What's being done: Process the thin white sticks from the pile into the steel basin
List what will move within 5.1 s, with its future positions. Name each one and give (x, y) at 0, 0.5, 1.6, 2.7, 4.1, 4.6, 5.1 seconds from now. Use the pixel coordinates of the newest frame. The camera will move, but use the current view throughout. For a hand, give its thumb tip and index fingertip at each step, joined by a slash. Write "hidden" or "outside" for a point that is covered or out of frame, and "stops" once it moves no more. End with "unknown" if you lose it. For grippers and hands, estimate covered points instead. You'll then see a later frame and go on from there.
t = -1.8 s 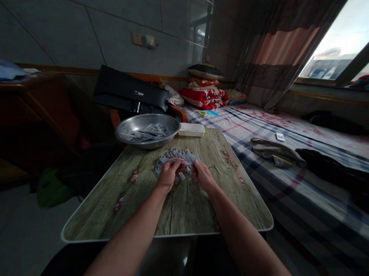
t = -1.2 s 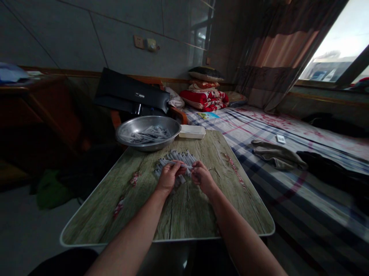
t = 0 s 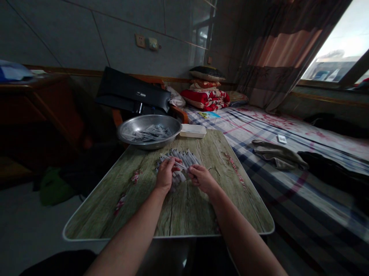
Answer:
thin white pen-like stick: (176, 163) (167, 164) (181, 173) (185, 181) hidden hidden hidden
thin white pen-like stick: hidden hidden hidden hidden hidden (201, 169) (203, 160)
left hand: (175, 157)/(177, 161) (162, 153)/(165, 157) (181, 162)/(181, 164) (187, 169)/(190, 167) (190, 182)/(191, 179) (176, 171)/(181, 167) (175, 170)/(180, 165)
right hand: (188, 168)/(191, 172) (186, 176)/(185, 179) (197, 174)/(197, 166) (205, 166)/(201, 159) (203, 169)/(202, 168) (204, 170)/(204, 170) (204, 167)/(204, 168)

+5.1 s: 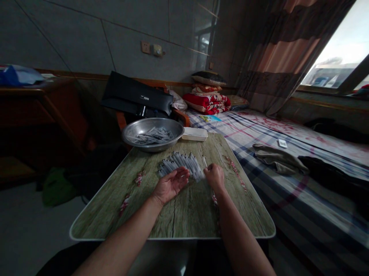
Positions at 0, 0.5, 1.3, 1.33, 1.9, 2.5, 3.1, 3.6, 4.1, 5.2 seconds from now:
thin white pen-like stick: (205, 163) (185, 177) (182, 178) (182, 178) (181, 177) (181, 177) (180, 178) (180, 179) (180, 179) (178, 189)
right hand: (206, 170)/(206, 171) (186, 173)/(183, 172) (182, 178)/(179, 178) (182, 178)/(179, 177) (183, 178)/(179, 180) (183, 178)/(185, 184) (182, 178)/(178, 181) (182, 179)/(177, 178) (181, 180)/(179, 181) (196, 165)/(194, 176)

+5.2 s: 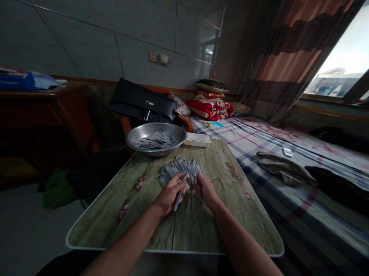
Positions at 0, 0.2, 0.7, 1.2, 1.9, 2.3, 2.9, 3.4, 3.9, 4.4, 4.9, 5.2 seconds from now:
thin white pen-like stick: (179, 197) (174, 200) (176, 184) (175, 180) (176, 180) (174, 180) (176, 180) (173, 177) (156, 175) (175, 185) (184, 194) (182, 193)
left hand: (187, 180)/(187, 179) (187, 187)/(188, 186) (183, 187)/(186, 181) (182, 181)/(182, 179) (181, 179)/(182, 178) (181, 178)/(182, 179) (182, 178)/(183, 178) (182, 178)/(182, 178) (157, 172)/(156, 170) (180, 177)/(179, 182) (185, 187)/(186, 185) (193, 186)/(192, 185)
right hand: (198, 172)/(196, 184) (193, 176)/(194, 188) (192, 175)/(194, 187) (188, 178)/(191, 185) (191, 176)/(191, 187) (192, 176)/(191, 186) (190, 177)/(191, 186) (192, 180)/(191, 181) (193, 187)/(195, 189) (184, 186)/(186, 188) (195, 180)/(194, 178) (186, 188)/(180, 187)

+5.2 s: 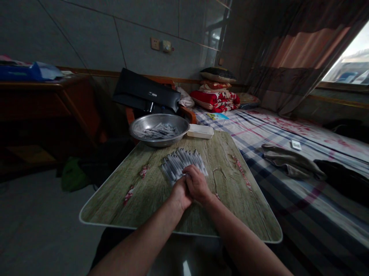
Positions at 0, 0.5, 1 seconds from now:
left hand: (194, 175)/(193, 174) (183, 174)/(182, 171) (161, 115)/(166, 120)
right hand: (187, 176)/(181, 175) (202, 167)/(199, 165) (204, 170)/(200, 163)

